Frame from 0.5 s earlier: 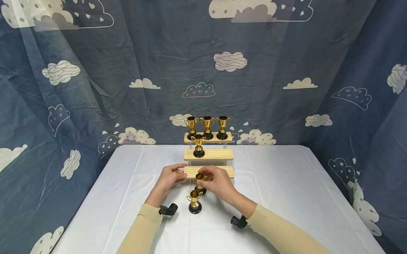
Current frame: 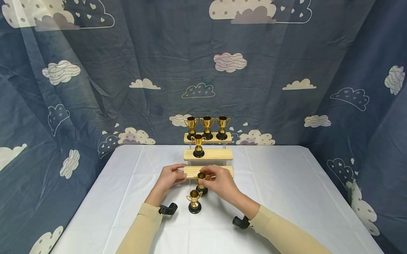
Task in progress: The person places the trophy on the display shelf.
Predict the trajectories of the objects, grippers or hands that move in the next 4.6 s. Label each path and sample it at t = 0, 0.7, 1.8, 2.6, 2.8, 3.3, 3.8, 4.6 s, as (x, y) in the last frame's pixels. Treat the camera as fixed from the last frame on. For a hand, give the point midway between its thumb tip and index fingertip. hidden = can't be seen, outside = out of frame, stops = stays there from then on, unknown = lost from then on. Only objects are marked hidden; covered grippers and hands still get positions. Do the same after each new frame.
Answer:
small gold trophy with black base: (202, 183) (204, 182) (207, 179) (211, 175) (211, 173) (213, 169) (214, 165) (215, 157)
right hand: (205, 176) (208, 174) (213, 171) (216, 167) (217, 165) (220, 161) (220, 156) (220, 149)

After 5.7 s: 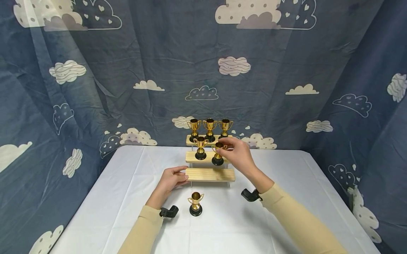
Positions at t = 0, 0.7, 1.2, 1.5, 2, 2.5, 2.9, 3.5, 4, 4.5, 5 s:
right hand: (223, 145) (222, 142) (221, 141) (221, 141) (221, 140) (222, 138) (223, 138) (227, 138) (227, 146) (224, 157) (222, 166)

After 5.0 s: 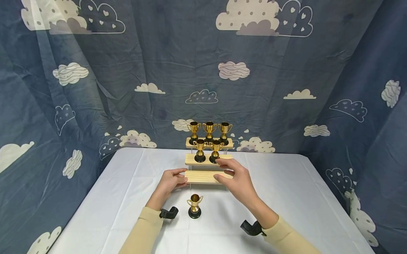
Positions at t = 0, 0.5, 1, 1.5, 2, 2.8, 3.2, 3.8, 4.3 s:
right hand: (221, 168) (215, 177) (207, 186) (200, 193) (200, 195) (200, 195) (200, 195) (200, 198) (198, 199)

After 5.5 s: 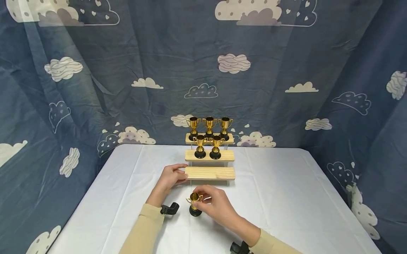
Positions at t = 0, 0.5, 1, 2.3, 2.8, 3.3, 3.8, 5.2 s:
small gold trophy with black base: (195, 204) (196, 204) (197, 201) (200, 192) (200, 190) (201, 187) (201, 185) (207, 174)
right hand: (199, 197) (200, 195) (201, 192) (204, 183) (204, 181) (205, 178) (206, 176) (212, 164)

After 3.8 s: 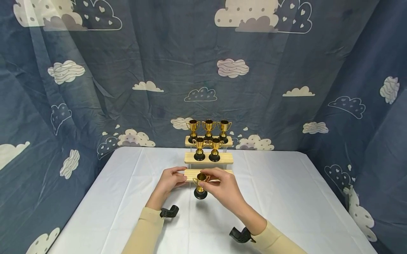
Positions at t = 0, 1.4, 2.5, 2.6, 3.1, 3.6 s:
small gold trophy with black base: (201, 186) (207, 175) (207, 170) stops
right hand: (206, 177) (212, 166) (213, 162) stops

